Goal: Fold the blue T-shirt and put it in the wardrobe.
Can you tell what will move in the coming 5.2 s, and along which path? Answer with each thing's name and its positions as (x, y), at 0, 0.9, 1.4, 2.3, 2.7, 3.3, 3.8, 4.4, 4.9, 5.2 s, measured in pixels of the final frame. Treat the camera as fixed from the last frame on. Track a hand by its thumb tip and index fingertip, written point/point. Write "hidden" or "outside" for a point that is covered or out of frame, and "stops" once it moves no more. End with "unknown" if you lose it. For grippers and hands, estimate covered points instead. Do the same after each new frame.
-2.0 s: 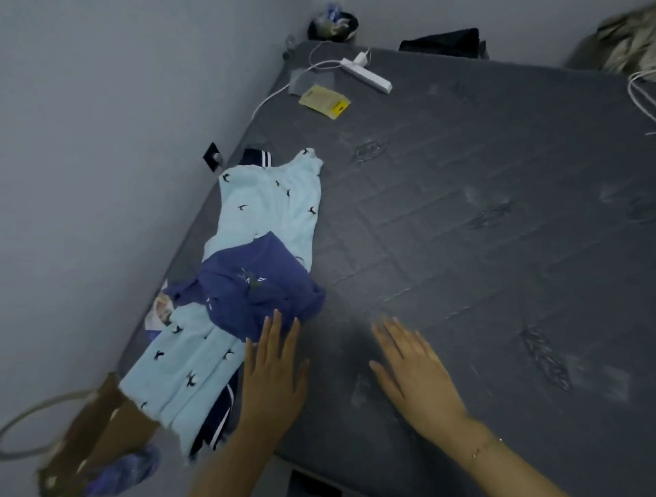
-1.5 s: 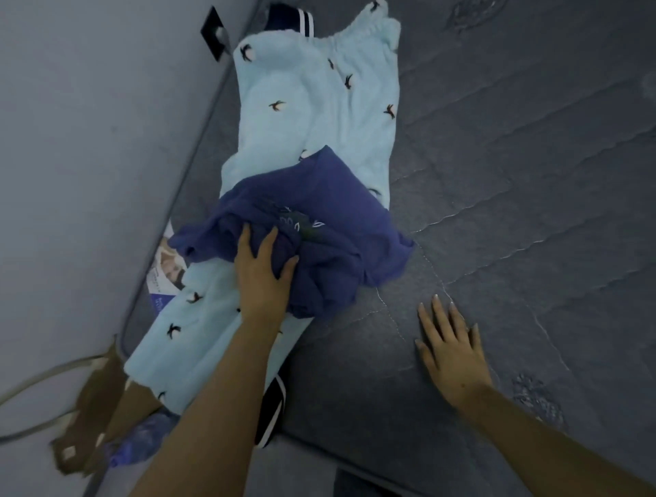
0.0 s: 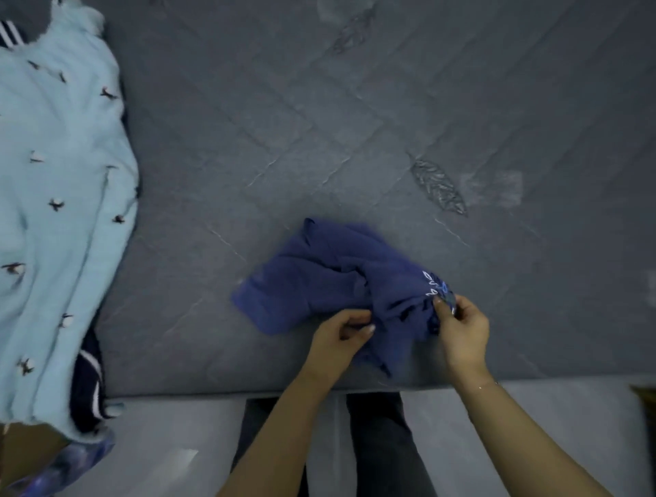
blue T-shirt with leaf embroidery: (348, 285) (380, 282) (400, 275) (423, 260) hidden hidden hidden hidden hidden outside
left hand: (368, 327)/(370, 319) (332, 242)/(326, 247) (317, 240)/(312, 253) (300, 126)/(316, 142) unknown
right hand: (436, 300)/(434, 303) (447, 250)/(433, 262) (469, 278)/(483, 256) (520, 276)/(527, 283) unknown

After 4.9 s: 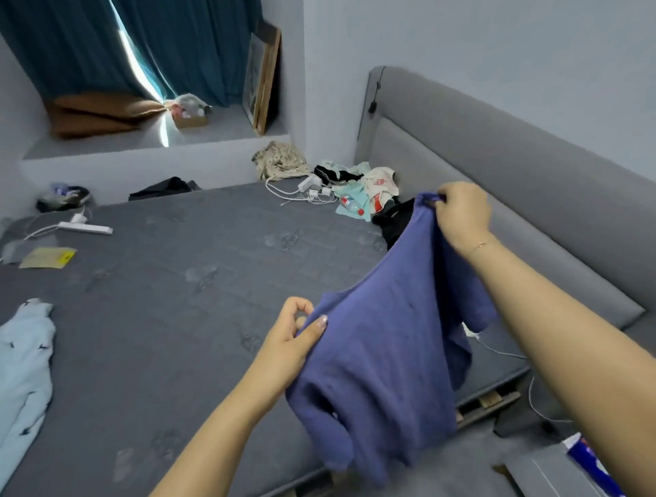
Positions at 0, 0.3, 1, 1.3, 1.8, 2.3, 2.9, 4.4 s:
blue T-shirt with leaf embroidery: (390, 348) (311, 329) (261, 363) (270, 337) (279, 348) (286, 353) (295, 354) (294, 340)
left hand: (326, 318)/(317, 321) (260, 334)/(252, 324) (204, 415)/(203, 420) (221, 420)/(225, 428) (236, 427)/(239, 423) (224, 433)/(233, 434) (247, 439)/(250, 433) (246, 389)/(241, 388)
right hand: (446, 200)/(443, 207) (295, 224)/(298, 228) (217, 336)/(213, 328) (254, 353)/(246, 350) (346, 392)/(341, 393) (367, 370)/(372, 371) (381, 380)/(380, 377) (378, 363)/(377, 362)

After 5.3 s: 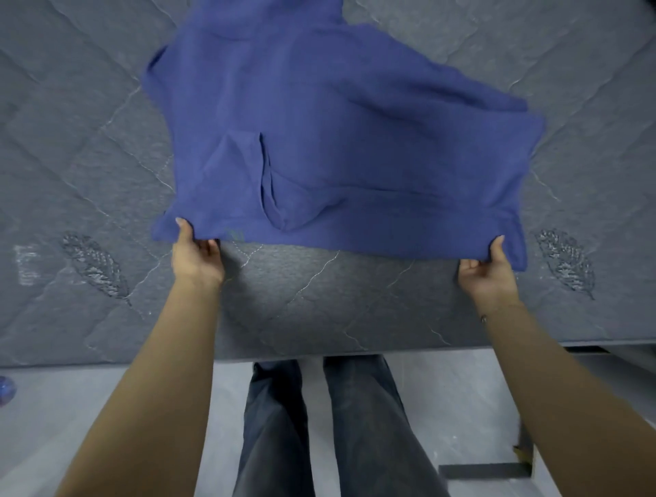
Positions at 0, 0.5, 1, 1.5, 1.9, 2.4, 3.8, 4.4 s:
blue T-shirt with leaf embroidery: (333, 143) (354, 196) (350, 198) (344, 200) (342, 199) (342, 198) (398, 195) (378, 198)
left hand: (186, 212)/(196, 209) (193, 308)/(195, 296) (178, 310)/(174, 307) (208, 272)/(202, 264) (251, 212)/(251, 243) (236, 315)/(235, 284) (438, 116)/(432, 104) (397, 108)/(381, 93)
right hand: (494, 229)/(484, 223) (526, 289)/(511, 282) (487, 296)/(478, 287) (359, 297)/(363, 300) (302, 282)/(303, 290) (321, 299)/(338, 290) (501, 102)/(539, 106) (489, 101)/(478, 77)

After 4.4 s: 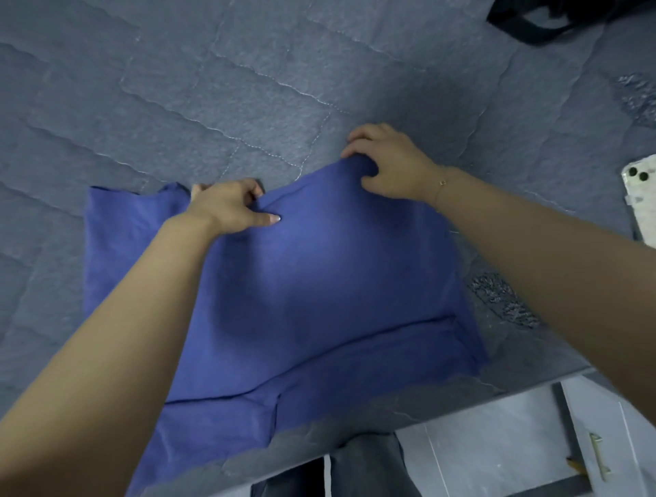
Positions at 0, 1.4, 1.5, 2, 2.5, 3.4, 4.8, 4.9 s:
blue T-shirt with leaf embroidery: (287, 307) (292, 354) (296, 349) (296, 350) (304, 349) (302, 361) (307, 362) (314, 365)
left hand: (279, 213)/(259, 202) (317, 295)/(297, 252) (317, 296)/(291, 254) (323, 310)/(295, 257) (299, 329)/(298, 329) (315, 310)/(309, 274) (330, 312)/(311, 266) (341, 316)/(329, 270)
right hand: (366, 178)/(349, 156) (405, 235)/(400, 215) (384, 233)/(383, 217) (436, 208)/(438, 206) (431, 293)/(425, 286) (429, 269)/(429, 245) (427, 289)/(443, 309) (444, 282)/(454, 306)

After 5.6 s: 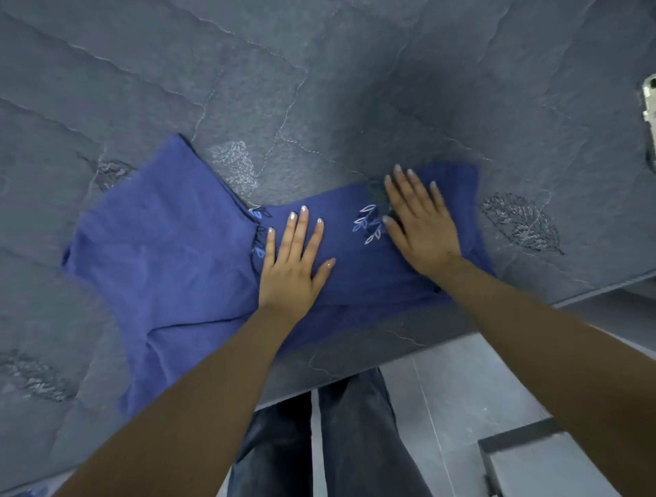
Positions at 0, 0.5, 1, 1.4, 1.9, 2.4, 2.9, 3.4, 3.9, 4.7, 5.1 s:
blue T-shirt with leaf embroidery: (251, 277) (261, 275) (229, 292) (219, 274) (228, 297) (279, 278) (289, 285) (311, 267) (364, 283) (354, 284) (247, 330)
left hand: (328, 260)/(316, 222) (172, 203)/(169, 182) (138, 220)/(122, 226) (132, 341)/(124, 341) (122, 306)/(99, 289) (179, 280)/(195, 281) (213, 306)/(217, 306) (301, 249)/(291, 210) (440, 208)/(430, 178) (456, 185)/(452, 186) (266, 232)/(276, 227)
right hand: (390, 213)/(394, 176) (293, 235)/(297, 224) (216, 241)/(227, 250) (225, 312)/(216, 303) (249, 273)/(244, 271) (388, 260)/(383, 252) (423, 286)/(419, 279) (470, 278)/(460, 278) (442, 301)/(446, 305) (458, 275)/(462, 268) (325, 353)/(343, 341)

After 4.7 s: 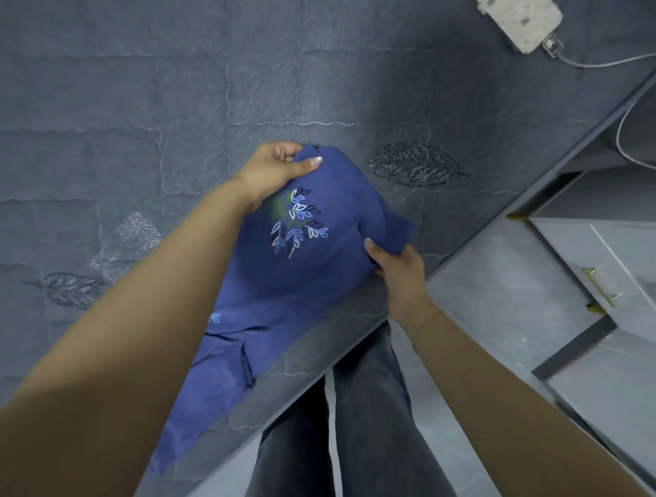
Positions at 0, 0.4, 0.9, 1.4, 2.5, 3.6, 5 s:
blue T-shirt with leaf embroidery: (272, 292) (158, 376) (176, 356) (162, 357) (167, 308) (180, 316) hidden
left hand: (319, 166)/(319, 167) (137, 293)/(147, 283) (80, 372)/(100, 362) (101, 365)/(89, 371) (163, 395)/(159, 395) (155, 410)/(147, 394) unknown
right hand: (367, 242)/(374, 233) (234, 369)/(237, 354) (203, 450)/(182, 442) (160, 425)/(146, 410) (231, 318)/(241, 303) (263, 337)/(270, 328) unknown

